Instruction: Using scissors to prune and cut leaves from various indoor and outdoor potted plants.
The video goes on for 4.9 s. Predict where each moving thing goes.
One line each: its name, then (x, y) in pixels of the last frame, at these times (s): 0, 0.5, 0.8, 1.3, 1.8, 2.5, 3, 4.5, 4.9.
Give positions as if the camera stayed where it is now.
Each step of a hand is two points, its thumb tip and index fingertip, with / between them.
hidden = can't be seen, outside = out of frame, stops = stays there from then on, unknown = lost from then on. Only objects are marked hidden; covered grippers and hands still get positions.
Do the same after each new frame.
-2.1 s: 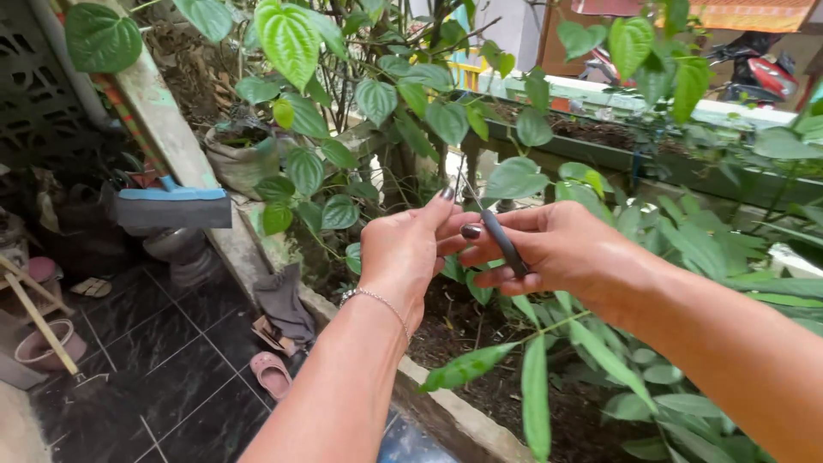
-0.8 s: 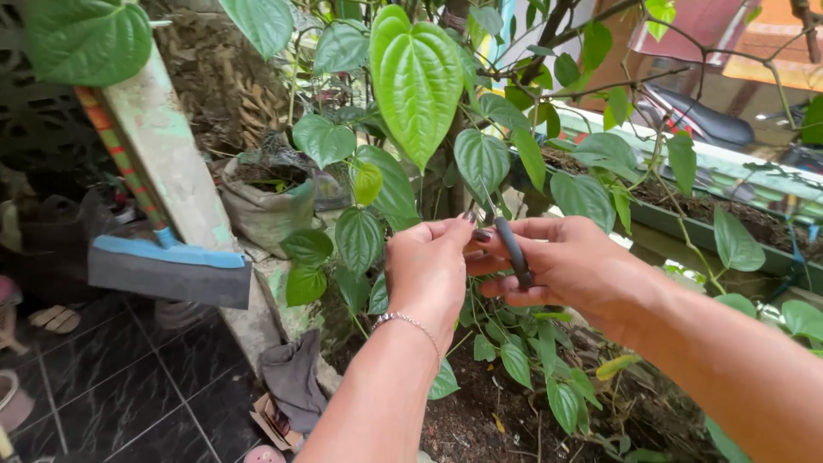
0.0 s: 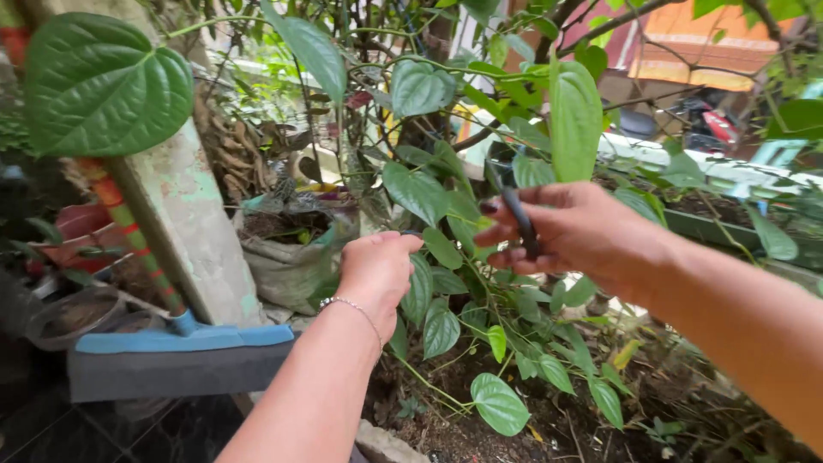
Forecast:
black-handled scissors: (514, 212) (619, 136) (591, 157) (655, 258) outside outside outside hidden hidden
left hand: (420, 241)/(406, 236) (470, 221)/(442, 197) (467, 216)/(440, 195) (598, 240)/(597, 229) outside outside outside outside outside
right hand: (500, 201)/(492, 218) (601, 123)/(584, 129) (578, 143)/(561, 156) (646, 245)/(622, 255) outside outside outside unknown

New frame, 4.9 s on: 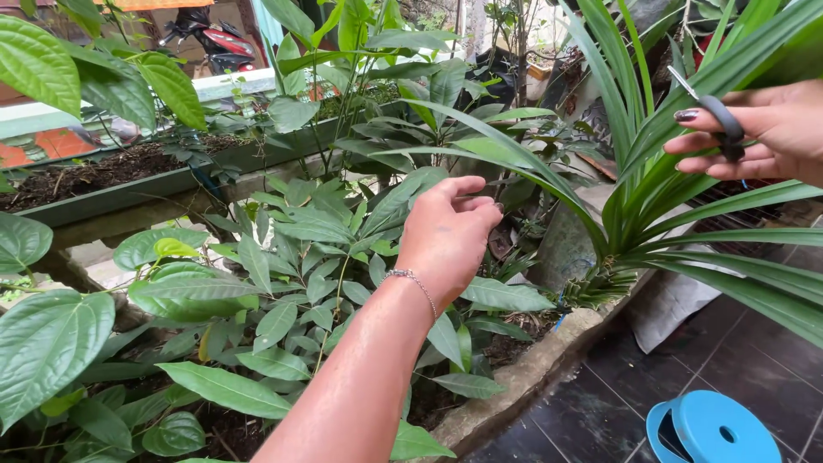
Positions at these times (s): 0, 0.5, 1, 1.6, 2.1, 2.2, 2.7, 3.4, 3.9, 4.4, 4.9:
black-handled scissors: (714, 113) (658, 190) (727, 303) (639, 235) (761, 263) outside outside outside outside outside outside
left hand: (493, 213)/(482, 184) (539, 212)/(520, 175) (564, 243)/(522, 210) (594, 214)/(521, 173) (795, 254)/(745, 233) outside outside outside outside outside outside
right hand: (694, 117)/(689, 125) (654, 176)/(644, 191) (711, 304)/(705, 298) (635, 247)/(625, 234) (764, 290)/(751, 284) outside outside outside outside outside outside

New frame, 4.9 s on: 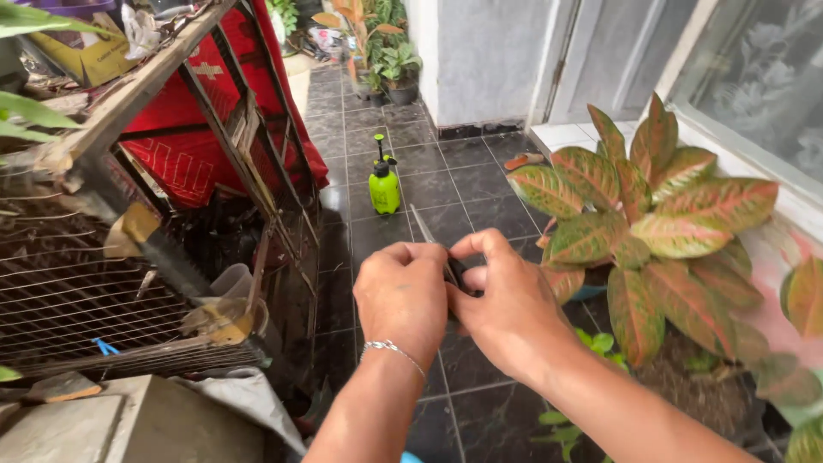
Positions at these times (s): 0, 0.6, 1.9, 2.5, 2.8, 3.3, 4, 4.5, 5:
black-handled scissors: (441, 255) (409, 165) (401, 6) outside outside outside outside outside outside
left hand: (433, 250)/(439, 257) (400, 155)/(401, 164) (401, 4)/(408, 13) outside outside outside outside outside outside
right hand: (432, 281)/(460, 259) (418, 185)/(422, 156) (406, 11)/(405, 13) outside outside outside outside outside outside

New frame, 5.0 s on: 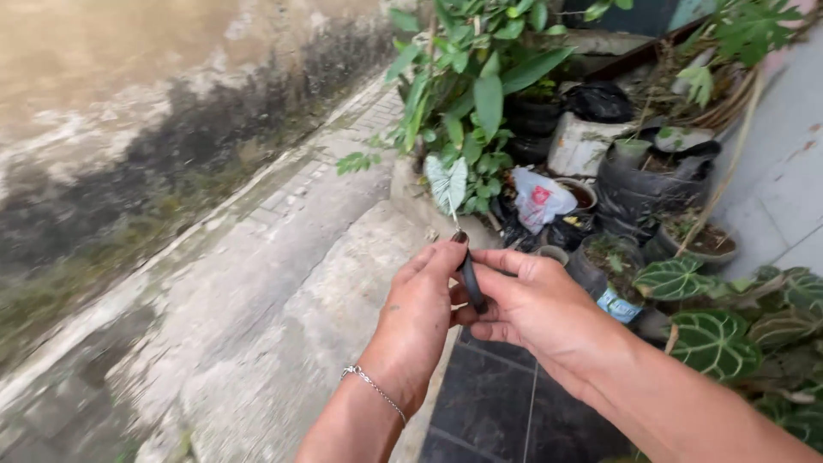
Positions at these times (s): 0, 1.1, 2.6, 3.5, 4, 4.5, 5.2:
black-handled scissors: (467, 268) (530, 69) (533, 12) (524, 33) (500, 52) stops
left hand: (457, 248)/(479, 260) (527, 54)/(530, 63) (487, 19)/(477, 20) (491, 14)/(491, 9) (485, 14)/(485, 10) stops
right hand: (466, 262)/(452, 268) (532, 63)/(525, 71) (533, 8)/(535, 16) (528, 34)/(531, 34) (500, 50)/(498, 59) stops

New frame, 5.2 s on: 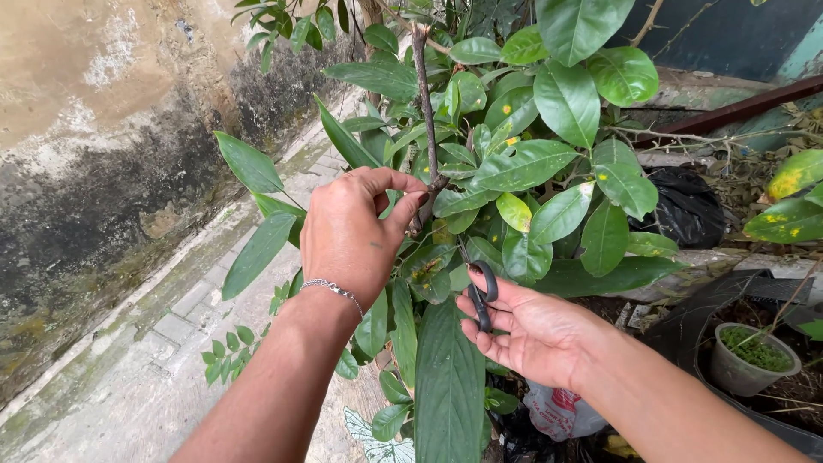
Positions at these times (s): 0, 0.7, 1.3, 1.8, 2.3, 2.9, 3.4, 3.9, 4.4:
black-handled scissors: (477, 286) (482, 281) (510, 296) (589, 315) (713, 296) (679, 326) (670, 308) (709, 282) (716, 227)
small yellow-green spotted leaf: (649, 244) (649, 244) (649, 244) (649, 244) (649, 244) (649, 244) (649, 244) (649, 244) (662, 155)
left hand: (418, 200)/(414, 189) (421, 204)/(416, 194) (436, 208)/(430, 197) (445, 206)/(434, 190) (661, 215)/(661, 199) (619, 205)/(617, 192) (626, 212)/(620, 196) (691, 211)/(691, 192) (680, 203)/(681, 183)
right hand: (476, 274)/(467, 292) (475, 278)/(469, 292) (511, 296)/(498, 311) (598, 317)/(580, 328) (724, 283)/(698, 299) (688, 331)/(670, 337) (668, 316)/(666, 310) (707, 298)/(711, 280) (705, 254)/(738, 220)

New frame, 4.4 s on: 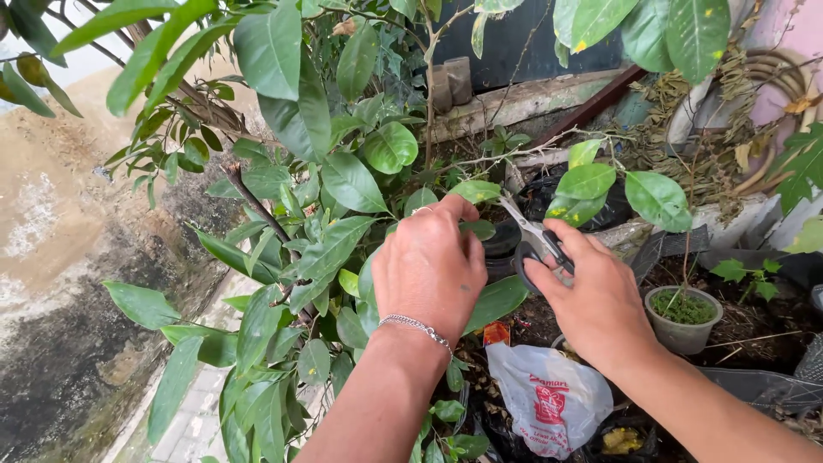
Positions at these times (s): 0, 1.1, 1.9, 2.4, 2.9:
black-handled scissors: (535, 239) (527, 230) (580, 289) (610, 307) (639, 321)
left hand: (471, 240)/(467, 223) (450, 219)/(430, 199) (497, 216)/(483, 227) (532, 212)/(518, 223) (539, 226)/(534, 224)
right hand: (531, 266)/(552, 227) (529, 257)/(542, 210) (566, 314)/(598, 272) (589, 331)/(620, 293) (622, 341)/(648, 310)

